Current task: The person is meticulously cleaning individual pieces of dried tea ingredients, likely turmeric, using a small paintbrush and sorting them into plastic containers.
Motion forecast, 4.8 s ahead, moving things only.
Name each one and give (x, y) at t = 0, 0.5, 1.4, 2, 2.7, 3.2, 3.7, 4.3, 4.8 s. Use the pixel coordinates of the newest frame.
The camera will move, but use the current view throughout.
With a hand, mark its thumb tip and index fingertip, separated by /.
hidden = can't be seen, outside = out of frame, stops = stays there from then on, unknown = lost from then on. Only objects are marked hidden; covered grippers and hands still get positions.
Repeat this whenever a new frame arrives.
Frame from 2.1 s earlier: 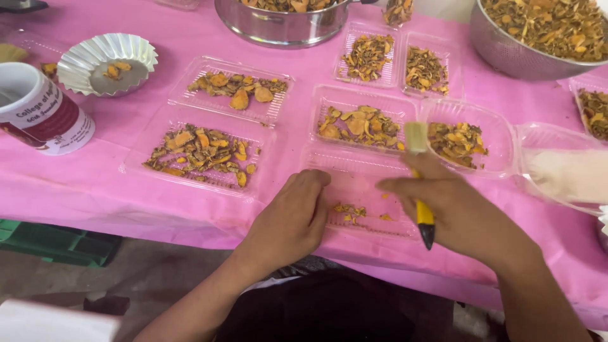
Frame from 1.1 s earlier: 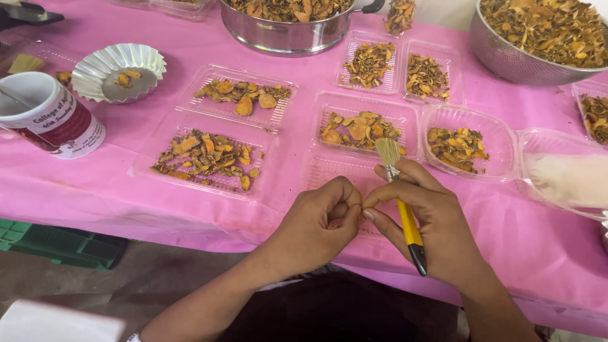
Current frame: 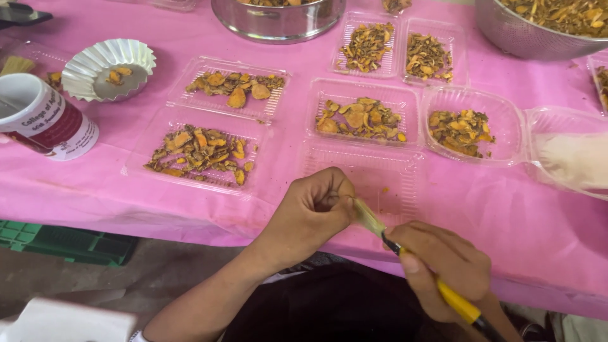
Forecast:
yellow-handled paintbrush: (426, 274) (417, 237) (397, 194) (447, 230) (444, 193) (447, 222) (441, 237) stops
small dried turmeric piece: (350, 197) (363, 207) hidden hidden hidden hidden hidden hidden hidden
left hand: (356, 199)/(342, 211) (360, 204)/(351, 216) (350, 182)/(352, 185) (316, 298)/(319, 285) (327, 319)/(348, 296) (476, 240)/(484, 184) (397, 122)/(424, 113) (280, 199)/(298, 207) (287, 205)/(305, 210)
right hand: (409, 255)/(391, 235) (373, 232)/(386, 209) (371, 174)/(370, 177) (423, 208)/(414, 202) (436, 200)/(420, 188) (425, 207)/(423, 206) (419, 221)/(405, 219) stops

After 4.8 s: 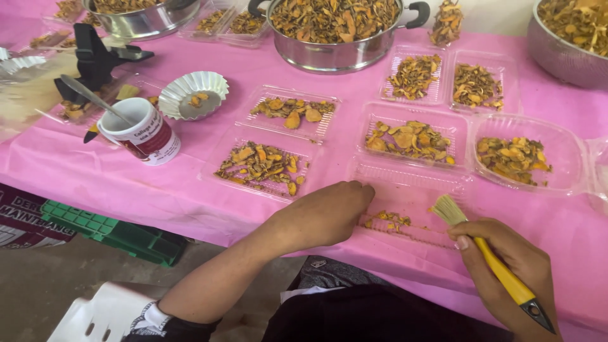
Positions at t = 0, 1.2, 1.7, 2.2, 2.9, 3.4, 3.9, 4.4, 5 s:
yellow-handled paintbrush: (488, 258) (465, 244) (503, 288) (493, 284) (470, 241) (478, 278) (462, 271) (449, 218) (549, 151)
small dried turmeric piece: hidden (433, 211) (429, 214) (422, 213) (424, 219) (406, 204) (401, 202) hidden hidden
left hand: (334, 214)/(351, 220) (428, 227)/(421, 230) (423, 223)/(418, 227) (417, 222)/(412, 227) (415, 225)/(415, 228) (405, 208)/(400, 216) (402, 204)/(398, 212) (395, 200)/(396, 200) (377, 208)/(375, 209)
right hand: (465, 238)/(451, 236) (438, 215)/(438, 208) (476, 267)/(482, 247) (469, 264)/(472, 247) (428, 225)/(429, 218) (445, 250)/(456, 231) (438, 242)/(434, 233) (429, 200)/(422, 195) (530, 133)/(522, 136)

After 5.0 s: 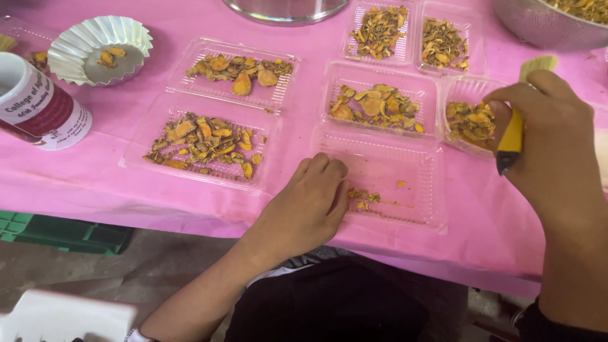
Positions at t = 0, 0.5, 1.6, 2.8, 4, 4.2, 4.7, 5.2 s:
yellow-handled paintbrush: (518, 119) (449, 178) (559, 103) (418, 189) (447, 255) (453, 256) (414, 214) (430, 218)
small dried turmeric piece: hidden hidden hidden (365, 186) (366, 177) (367, 176) (371, 196) (380, 197)
left hand: (344, 190)/(342, 190) (341, 190)/(336, 193) (340, 190)/(338, 191) (363, 194)/(360, 200) (365, 187)/(356, 195) (366, 185)/(355, 193) (368, 186)/(365, 197) (375, 196)/(366, 209)
right hand: (501, 99)/(492, 103) (441, 181)/(407, 161) (496, 107)/(501, 98) (370, 191)/(371, 182) (431, 238)/(417, 208) (437, 245)/(420, 212) (381, 196)/(384, 185) (399, 197)/(399, 181)

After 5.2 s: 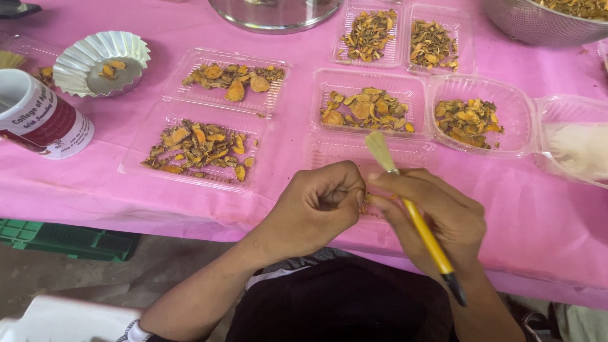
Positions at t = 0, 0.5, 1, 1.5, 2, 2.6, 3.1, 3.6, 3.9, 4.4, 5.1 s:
yellow-handled paintbrush: (414, 216) (443, 268) (453, 243) (455, 232) (406, 210) (412, 198) (410, 213) (410, 263) (418, 251) (421, 268) (421, 227)
small dried turmeric piece: hidden hidden hidden hidden hidden (357, 193) (353, 192) (347, 194) (348, 197) (349, 204) hidden
left hand: (361, 195)/(352, 209) (358, 186)/(350, 202) (407, 145)/(388, 153) (484, 100)/(489, 84) (380, 170)/(386, 178) (344, 195)/(346, 203) (347, 196)/(337, 204) (347, 187)/(339, 199) (339, 192)/(330, 202) (349, 187)/(330, 208) (351, 187)/(339, 204)
right hand: (384, 196)/(383, 181) (420, 237)/(413, 220) (427, 209)/(422, 201) (430, 198)/(426, 192) (381, 201)/(391, 209) (361, 194)/(361, 187) (373, 194)/(377, 178) (387, 233)/(386, 215) (393, 221)/(392, 207) (402, 248)/(402, 216) (384, 209)/(383, 184)

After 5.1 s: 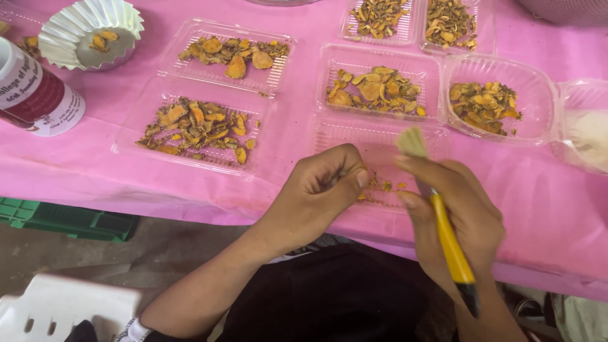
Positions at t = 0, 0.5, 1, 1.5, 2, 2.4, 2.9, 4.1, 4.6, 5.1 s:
yellow-handled paintbrush: (441, 219) (567, 97) (379, 199) (413, 186) (478, 218) (451, 255) (444, 257) (463, 267) (425, 214) (529, 122)
small dried turmeric piece: hidden hidden hidden (355, 183) (365, 172) (368, 175) (362, 174) (373, 186) (380, 186) hidden
left hand: (366, 173)/(352, 192) (340, 178)/(342, 180) (329, 178)/(333, 179) (349, 190)/(356, 183) (362, 187)/(352, 192) (365, 178)/(363, 192) (361, 176)/(358, 194) (369, 193)/(363, 205) (364, 194)/(362, 207) (329, 174)/(326, 178)
right hand: (401, 198)/(400, 171) (516, 79)/(519, 79) (350, 194)/(339, 188) (361, 185)/(358, 177) (421, 175)/(437, 141) (416, 210)/(417, 210) (405, 217)/(408, 217) (459, 276)/(420, 213) (422, 197)/(406, 184) (490, 117)/(477, 102)

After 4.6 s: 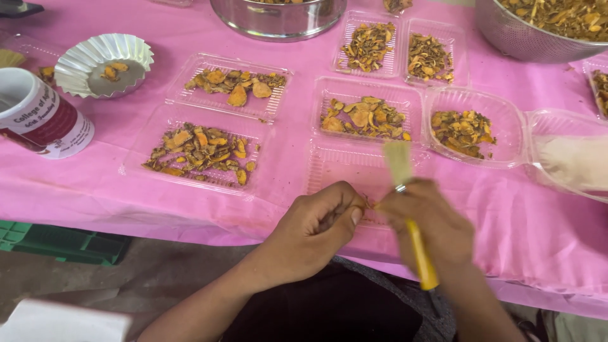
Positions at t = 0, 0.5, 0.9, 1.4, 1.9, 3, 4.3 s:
yellow-handled paintbrush: (414, 231) (501, 147) (411, 208) (472, 170) (463, 178) (490, 143) (520, 170)
left hand: (358, 212)/(356, 223) (325, 194)/(323, 198) (328, 196)/(324, 200) (327, 197)/(322, 200) (327, 199)/(322, 201) (326, 198)/(319, 203) (330, 216)/(338, 228)
right hand: (411, 215)/(396, 203) (468, 143)/(456, 130) (385, 218)/(372, 210) (436, 169)/(435, 163) (437, 177)/(424, 157) (454, 162)/(449, 152) (494, 161)/(496, 156)

